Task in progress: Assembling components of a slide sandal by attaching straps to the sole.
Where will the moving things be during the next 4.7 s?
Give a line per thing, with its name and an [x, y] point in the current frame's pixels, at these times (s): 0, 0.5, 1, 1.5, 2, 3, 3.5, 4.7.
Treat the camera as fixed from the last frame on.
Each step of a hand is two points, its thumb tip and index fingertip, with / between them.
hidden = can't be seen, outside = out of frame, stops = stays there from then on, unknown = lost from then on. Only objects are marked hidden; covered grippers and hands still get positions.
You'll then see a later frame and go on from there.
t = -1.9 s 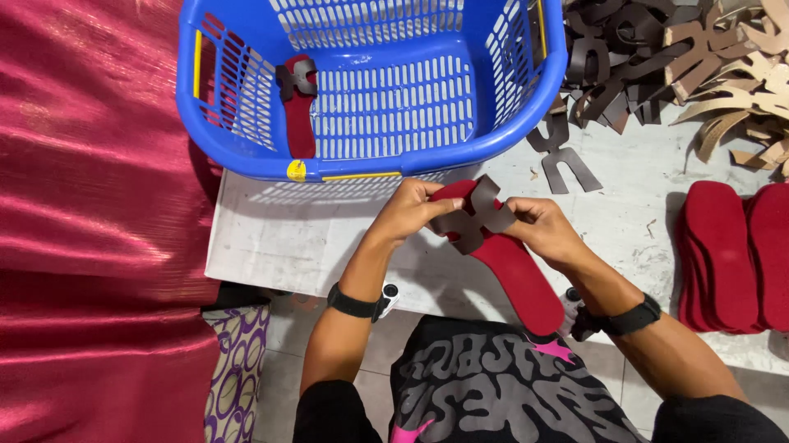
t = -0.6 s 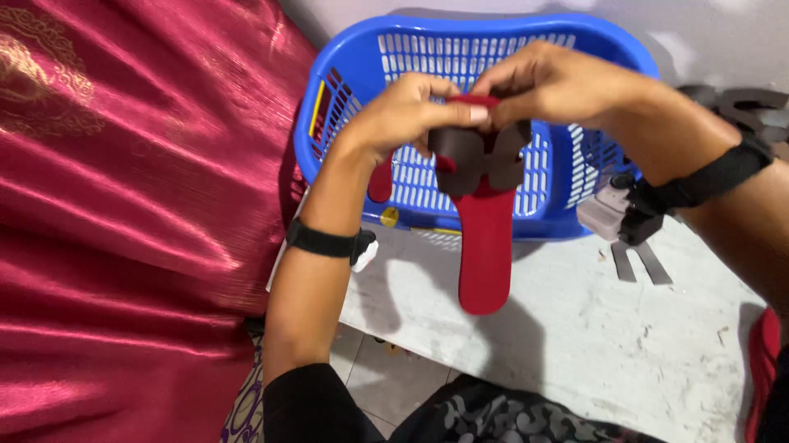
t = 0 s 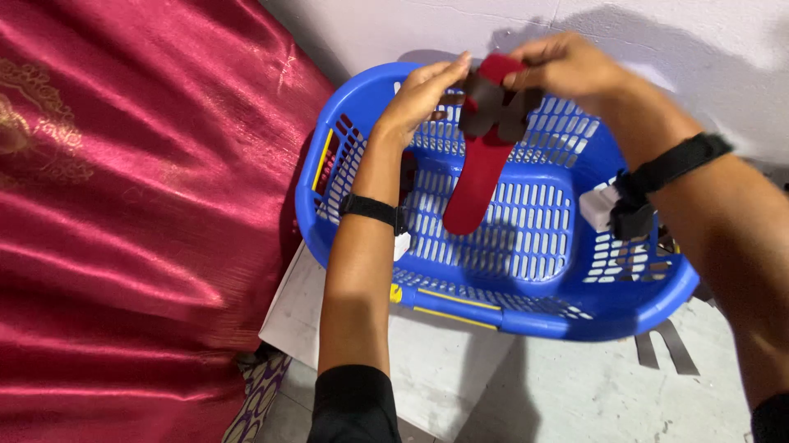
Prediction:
red sandal with dark brown strap: [486, 145] [454, 197] [446, 199] [443, 203] [440, 197] [438, 204] [439, 201] [424, 194]
left hand: [463, 60]/[466, 70] [428, 56]/[439, 63] [415, 55]/[425, 62] [428, 65]/[436, 73] [441, 74]/[449, 81] [456, 80]/[464, 89] [456, 84]/[464, 90] [731, 350]/[755, 323]
right hand: [509, 83]/[499, 78] [461, 151]/[455, 149] [454, 155]/[449, 152] [452, 156]/[449, 155] [457, 157]/[470, 143] [442, 205]/[462, 169] [439, 203]/[465, 179] outside

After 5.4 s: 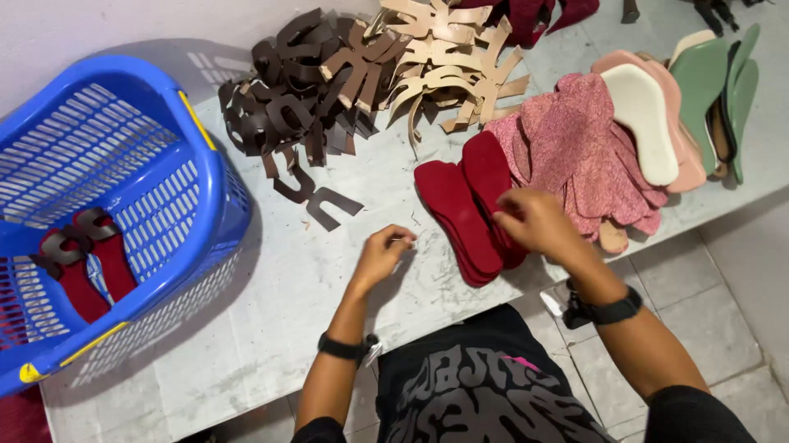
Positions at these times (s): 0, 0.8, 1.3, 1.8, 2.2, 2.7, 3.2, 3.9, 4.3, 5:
red sole: [457, 217] [459, 205] [404, 195] [271, 268] [258, 298] [257, 289] [292, 278] [324, 286] [333, 287] [327, 293]
dark brown H-shaped strap: [309, 196] [309, 196] [309, 196] [309, 196] [309, 193] [315, 200] [340, 211] [340, 253] [352, 249] [350, 254]
left hand: [406, 239]/[411, 238] [462, 210]/[448, 200] [386, 203]/[370, 192] [257, 243]/[276, 236] [252, 270]/[267, 266] [252, 262]/[267, 257] [291, 257]/[289, 245] [326, 273]/[319, 257] [323, 264]/[322, 252] [308, 267]/[307, 245]
right hand: [496, 216]/[500, 206] [464, 235]/[474, 199] [416, 239]/[429, 203] [292, 255]/[301, 247] [306, 193]/[311, 184] [301, 194]/[308, 186] [321, 197]/[319, 197] [300, 236]/[309, 232] [314, 229]/[327, 234] [312, 235]/[322, 243]

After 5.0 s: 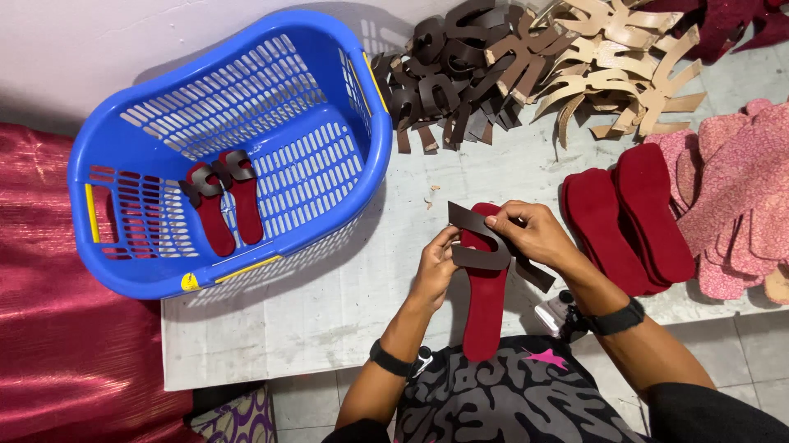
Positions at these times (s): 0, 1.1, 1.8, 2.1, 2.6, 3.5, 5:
left hand: [471, 250]/[471, 228] [455, 239]/[453, 217] [468, 237]/[462, 216] [472, 235]/[470, 213] [471, 233]/[458, 203] [474, 235]/[476, 212] [478, 235]/[475, 222]

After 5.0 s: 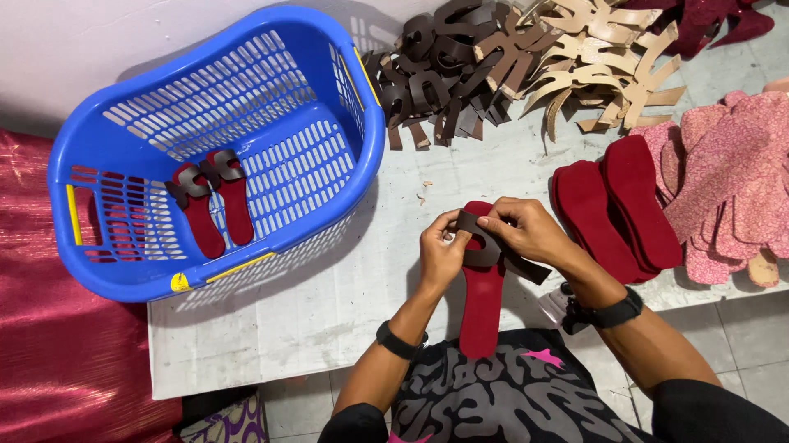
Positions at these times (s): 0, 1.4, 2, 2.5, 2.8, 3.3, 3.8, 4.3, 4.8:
dark brown H-shaped strap: [496, 246] [476, 247] [474, 253] [480, 257] [483, 256] [477, 251] [479, 250] [487, 254] [489, 256]
left hand: [471, 226]/[467, 213] [451, 226]/[452, 218] [455, 227]/[454, 221] [460, 230]/[461, 222] [461, 229]/[463, 223] [456, 229]/[459, 217] [457, 229]/[456, 216] [463, 233]/[468, 219] [468, 229]/[469, 226]
right hand: [481, 223]/[487, 228] [502, 214]/[501, 209] [509, 224]/[508, 194] [502, 218]/[498, 214] [507, 219]/[499, 213] [499, 216]/[487, 215] [501, 215]/[486, 215] [489, 235]/[493, 231] [483, 237]/[483, 236]

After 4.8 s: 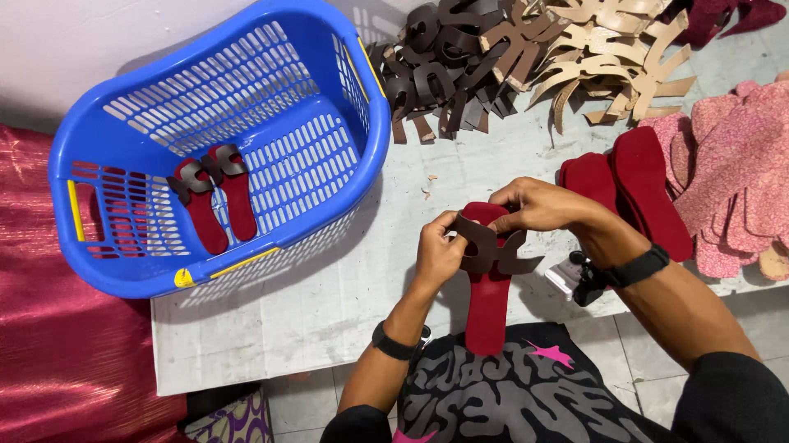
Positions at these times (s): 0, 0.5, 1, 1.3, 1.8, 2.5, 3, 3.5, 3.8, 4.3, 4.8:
red sole: [487, 279] [488, 278] [492, 279] [492, 280] [491, 280] [490, 281] [462, 243] [469, 257] [474, 266] [488, 256] [495, 254]
dark brown H-shaped strap: [496, 251] [494, 250] [499, 251] [501, 252] [496, 253] [495, 255] [445, 216] [445, 228] [445, 235] [465, 227] [475, 231]
left hand: [474, 224]/[475, 220] [478, 223]/[477, 220] [483, 227]/[482, 224] [484, 225]/[483, 226] [480, 226]/[487, 229] [471, 232]/[483, 229] [418, 205]/[424, 203] [421, 225]/[426, 217] [423, 231]/[429, 223] [440, 226]/[444, 218] [447, 226]/[451, 222]
right hand: [490, 231]/[490, 231] [490, 236]/[491, 235] [493, 235]/[491, 233] [492, 234]/[494, 231] [498, 238]/[495, 230] [499, 232]/[510, 230] [504, 205]/[502, 194] [482, 237]/[478, 212] [482, 247]/[480, 221] [493, 232]/[488, 214] [495, 232]/[488, 224]

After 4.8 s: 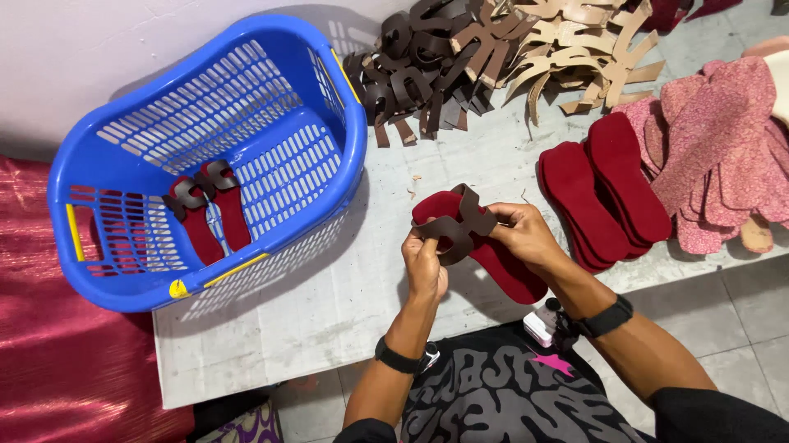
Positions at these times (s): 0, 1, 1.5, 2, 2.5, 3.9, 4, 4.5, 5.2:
red sole: [482, 247] [481, 250] [479, 252] [484, 250] [525, 231] [600, 249] [602, 250] [610, 245] [591, 237]
dark brown H-shaped strap: [461, 226] [464, 231] [461, 228] [459, 224] [506, 209] [600, 217] [602, 218] [610, 214] [599, 202]
left hand: [434, 223]/[438, 219] [436, 229]/[439, 223] [434, 226]/[437, 221] [434, 222]/[438, 215] [477, 205]/[482, 199] [574, 209]/[576, 197] [570, 216]/[576, 197] [587, 209]/[574, 180] [575, 225]/[551, 202]
right hand: [480, 225]/[473, 219] [478, 232]/[471, 226] [479, 232]/[472, 231] [481, 230]/[477, 234] [522, 209]/[527, 213] [608, 200]/[615, 187] [609, 201]/[623, 182] [613, 194]/[586, 187] [604, 184]/[586, 180]

